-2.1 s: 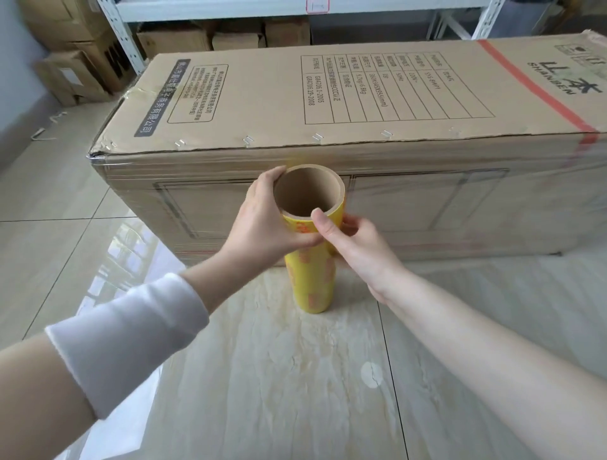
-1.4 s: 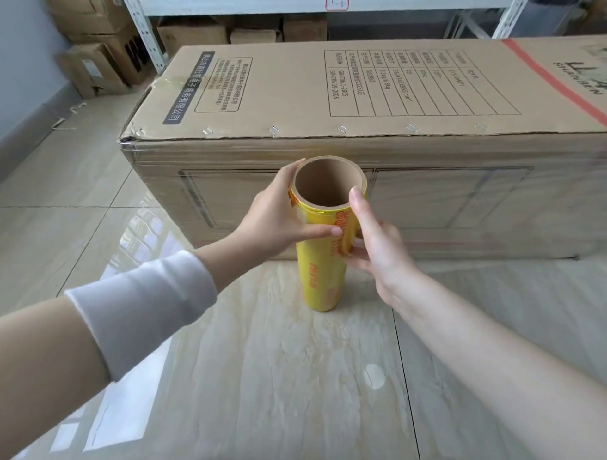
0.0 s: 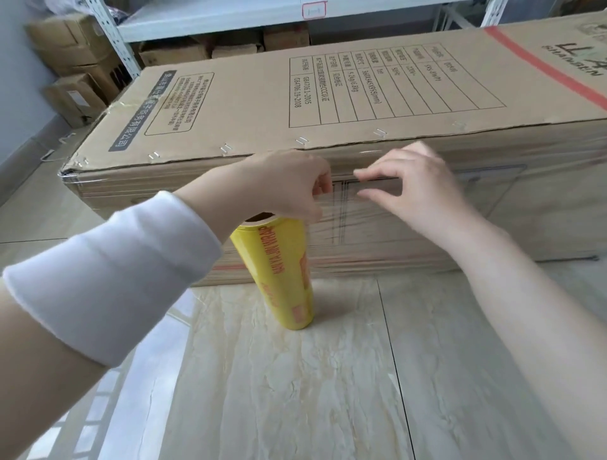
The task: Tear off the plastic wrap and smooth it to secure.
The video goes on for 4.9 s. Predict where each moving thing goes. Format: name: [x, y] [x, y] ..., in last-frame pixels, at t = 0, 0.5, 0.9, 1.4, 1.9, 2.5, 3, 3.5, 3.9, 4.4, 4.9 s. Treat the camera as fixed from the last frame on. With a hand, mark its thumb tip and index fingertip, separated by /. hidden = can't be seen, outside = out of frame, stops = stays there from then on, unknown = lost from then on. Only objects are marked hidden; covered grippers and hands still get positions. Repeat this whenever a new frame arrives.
yellow plastic wrap roll: [277, 254] [277, 254] [277, 254] [277, 254] [277, 254] [277, 254] [277, 254] [277, 254] [277, 254] [277, 254] [274, 239]
clear plastic wrap sheet: [356, 213] [347, 221] [341, 219] [344, 220] [360, 246] [372, 267] [424, 270] [417, 272] [426, 276] [444, 262] [444, 262]
left hand: [321, 205]/[331, 185] [336, 204]/[333, 203] [329, 195]/[325, 198] [336, 198]/[331, 203] [352, 219]/[352, 192] [358, 251]/[347, 232] [341, 273]/[336, 267] [332, 295]/[333, 301] [337, 300]/[342, 287] [369, 312]/[356, 304] [289, 267]/[238, 234]
right hand: [356, 191]/[355, 171] [339, 198]/[348, 208] [327, 194]/[348, 210] [342, 191]/[356, 210] [363, 246]/[363, 202] [361, 276]/[365, 257] [368, 294]/[372, 289] [358, 302]/[365, 302] [364, 305]/[363, 283] [353, 308]/[358, 278] [280, 289]/[293, 245]

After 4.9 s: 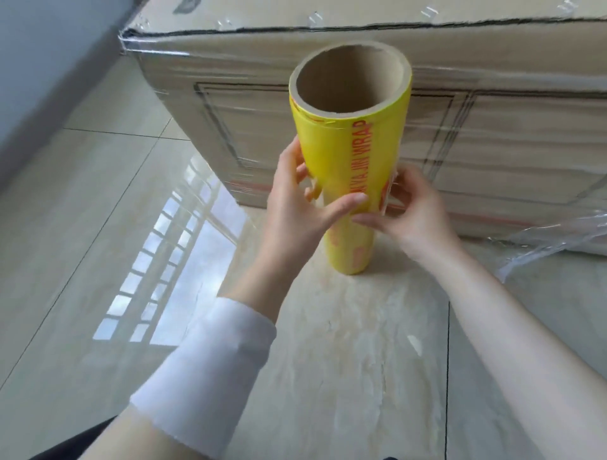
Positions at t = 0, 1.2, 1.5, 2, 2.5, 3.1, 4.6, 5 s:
yellow plastic wrap roll: [350, 161] [290, 213] stops
clear plastic wrap sheet: [541, 245] [541, 245] [541, 245] [562, 236] [565, 223] [528, 231] [594, 235] outside
left hand: [366, 197]/[308, 146] [379, 193]/[367, 171] [543, 233]/[539, 217] [519, 250]/[509, 239] [514, 229]/[516, 234] [503, 230]/[502, 220] [604, 140]/[569, 169] [544, 131]/[552, 124]
right hand: [348, 221]/[373, 173] [411, 221]/[426, 186] [571, 249]/[591, 241] [519, 263]/[530, 253] [510, 274]/[507, 269] [492, 268]/[486, 273] [492, 290]/[469, 300] [535, 294]/[515, 296]

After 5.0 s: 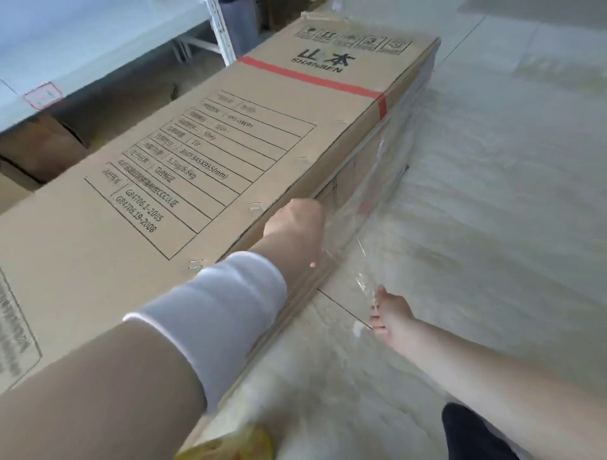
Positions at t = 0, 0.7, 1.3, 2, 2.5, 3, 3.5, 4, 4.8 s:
clear plastic wrap sheet: [356, 237] [352, 255] [343, 253] [331, 247] [328, 239] [319, 234] [293, 238] [283, 242] [314, 230]
left hand: [305, 246]/[307, 248] [329, 268]/[326, 270] [321, 244]/[320, 256] [301, 225]/[302, 237] [314, 215]/[319, 230] [293, 206]/[296, 214] [270, 222]/[266, 227] [266, 221]/[268, 216] [367, 245]/[393, 215]
right hand: [380, 287]/[379, 302] [362, 314]/[361, 333] [359, 312]/[358, 333] [347, 314]/[340, 335] [332, 312]/[323, 330] [325, 313]/[313, 332] [306, 296]/[298, 303] [291, 302]/[292, 310] [344, 269]/[358, 262]

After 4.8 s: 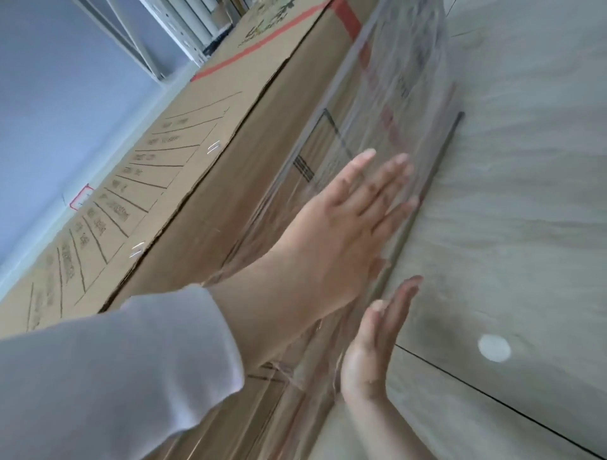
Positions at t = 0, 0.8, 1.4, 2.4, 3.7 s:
clear plastic wrap sheet: [337, 247] [354, 245] [344, 230] [310, 286] [365, 208]
left hand: [398, 251]/[430, 180] [423, 163]/[430, 115] [370, 216]/[386, 169] [314, 291]/[339, 232] [423, 149]/[443, 105]
right hand: [383, 301]/[413, 278] [415, 217]/[432, 207] [360, 244]/[381, 228] [299, 339]/[330, 314] [434, 175]/[449, 165]

